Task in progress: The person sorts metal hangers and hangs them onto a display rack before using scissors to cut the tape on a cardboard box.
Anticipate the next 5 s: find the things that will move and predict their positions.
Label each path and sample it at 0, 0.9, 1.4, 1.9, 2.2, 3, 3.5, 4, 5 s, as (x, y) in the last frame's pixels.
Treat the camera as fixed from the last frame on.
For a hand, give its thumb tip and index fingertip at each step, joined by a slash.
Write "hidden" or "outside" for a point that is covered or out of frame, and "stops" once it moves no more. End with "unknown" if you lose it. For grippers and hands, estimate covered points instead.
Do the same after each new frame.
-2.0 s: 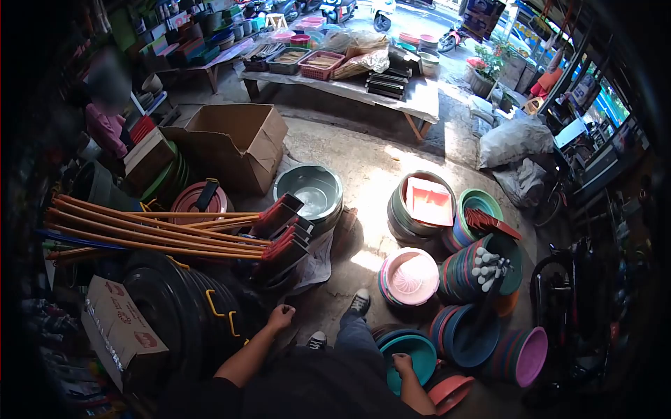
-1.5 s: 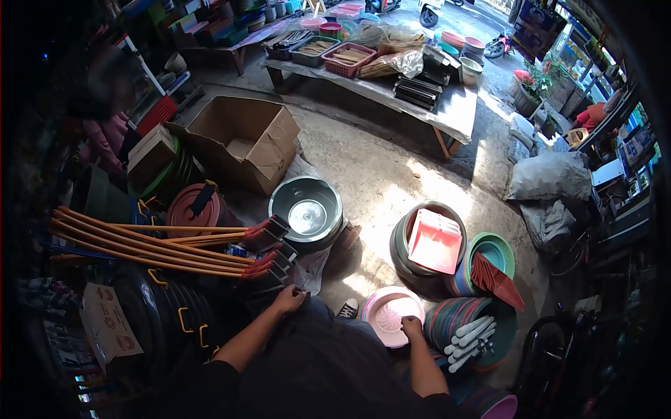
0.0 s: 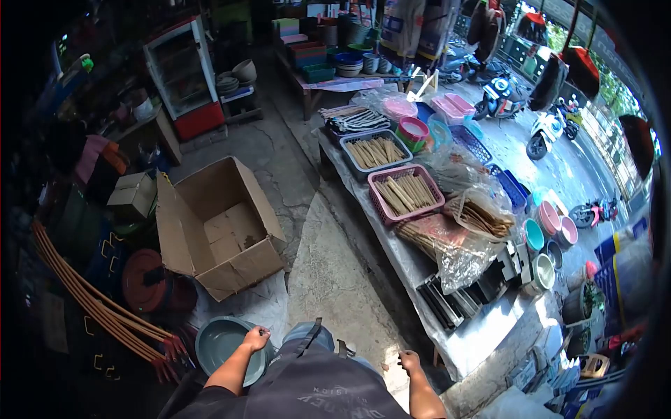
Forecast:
small taped cardboard box: (132, 196) (132, 196) (132, 196) (132, 196) (132, 196) (132, 196) (132, 196) (126, 196) (115, 176)
blue-handled scissors: hidden hidden hidden hidden hidden (136, 187) (136, 187) (137, 188) (127, 167)
left hand: (271, 335)/(268, 332) (259, 225)/(258, 227) (260, 197)/(262, 198) (245, 178)/(246, 179) (221, 143)/(221, 145) (189, 154)/(187, 158) (146, 175)/(143, 180) (138, 180)/(137, 192) (125, 164)/(126, 165)
right hand: (399, 352)/(398, 354) (364, 217)/(367, 221) (326, 152)/(328, 156) (280, 124)/(283, 127) (284, 123)/(286, 125) (182, 128)/(183, 130) (152, 161)/(151, 166) (135, 180)/(128, 185) (121, 155)/(120, 158)

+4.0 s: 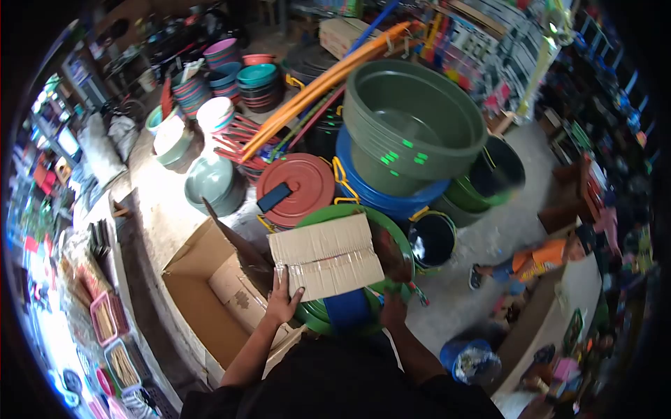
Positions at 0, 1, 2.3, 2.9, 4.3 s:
blue-handled scissors: (379, 297) (331, 300) (293, 265) (285, 266) (312, 263)
left hand: (303, 291)/(284, 267) (310, 294)/(313, 295) (293, 275)/(269, 264) stops
right hand: (379, 305)/(388, 288) (338, 309)/(341, 302) (296, 269)/(295, 266) (290, 271)/(290, 266) (320, 265)/(319, 262)

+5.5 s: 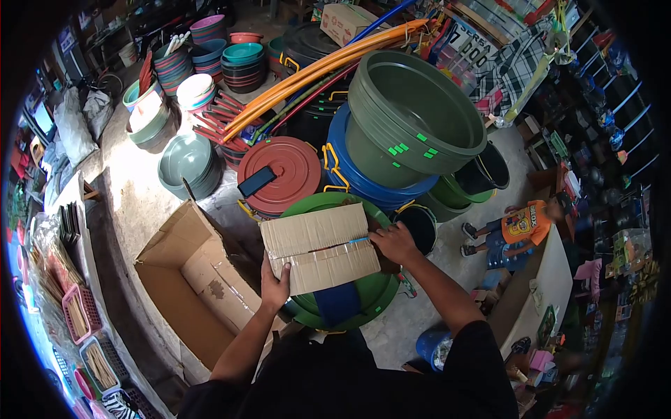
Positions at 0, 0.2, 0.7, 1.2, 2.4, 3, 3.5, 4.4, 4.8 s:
small taped cardboard box: (320, 248) (321, 248) (321, 249) (324, 247) (330, 243) (332, 242) (332, 241) (332, 240) (329, 246)
blue-handled scissors: (366, 239) (369, 239) (399, 236) (387, 250) (375, 235) (370, 231) (382, 240) (375, 233) (380, 244)
left hand: (288, 266)/(268, 250) (287, 266)/(267, 251) (287, 266)/(265, 252) (321, 273)/(315, 264) (356, 237)/(358, 237) (358, 235)/(359, 236) (362, 244)/(356, 239) (365, 245)/(360, 243) (363, 252)/(357, 251)
right hand: (380, 242)/(375, 238) (385, 241)/(378, 237) (407, 240)/(405, 237) (386, 262)/(386, 257) (375, 245)/(377, 242) (372, 243)/(374, 239) (384, 252)/(386, 248) (377, 244)/(379, 240) (385, 256)/(385, 254)

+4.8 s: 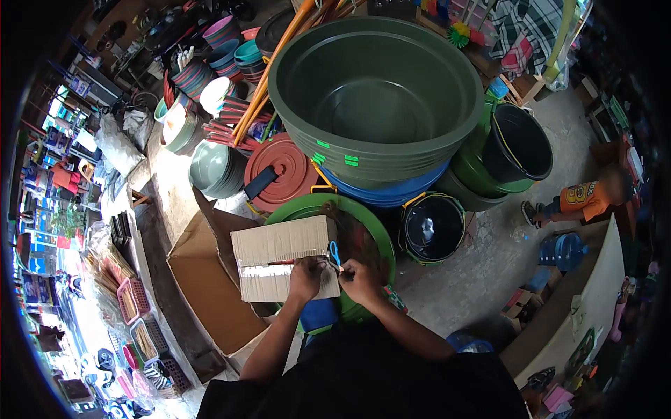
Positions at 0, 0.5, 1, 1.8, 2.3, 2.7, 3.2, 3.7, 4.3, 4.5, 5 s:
small taped cardboard box: (284, 260) (286, 259) (280, 262) (271, 266) (267, 265) (269, 264) (269, 264) (263, 267) (260, 265) (258, 264) (263, 269)
blue-handled scissors: (337, 261) (338, 269) (324, 281) (237, 291) (228, 276) (232, 273) (231, 271) (232, 276) (237, 271) (224, 261) (231, 272)
left hand: (323, 266)/(319, 264) (320, 266)/(318, 265) (288, 295)/(291, 279) (241, 272)/(250, 232) (240, 269)/(249, 230) (241, 266)/(252, 230) (241, 265)/(251, 231) (234, 255)/(247, 230) (235, 274)/(235, 264) (248, 288)/(247, 271) (261, 278)/(258, 270)
right hand: (340, 275)/(343, 272) (344, 284)/(347, 280) (331, 295)/(334, 289) (246, 301)/(246, 296) (236, 288)/(235, 282) (236, 284)/(237, 279) (236, 281)/(238, 277) (239, 290)/(241, 284) (243, 284)/(243, 277) (232, 265)/(231, 259) (232, 262)/(231, 263)

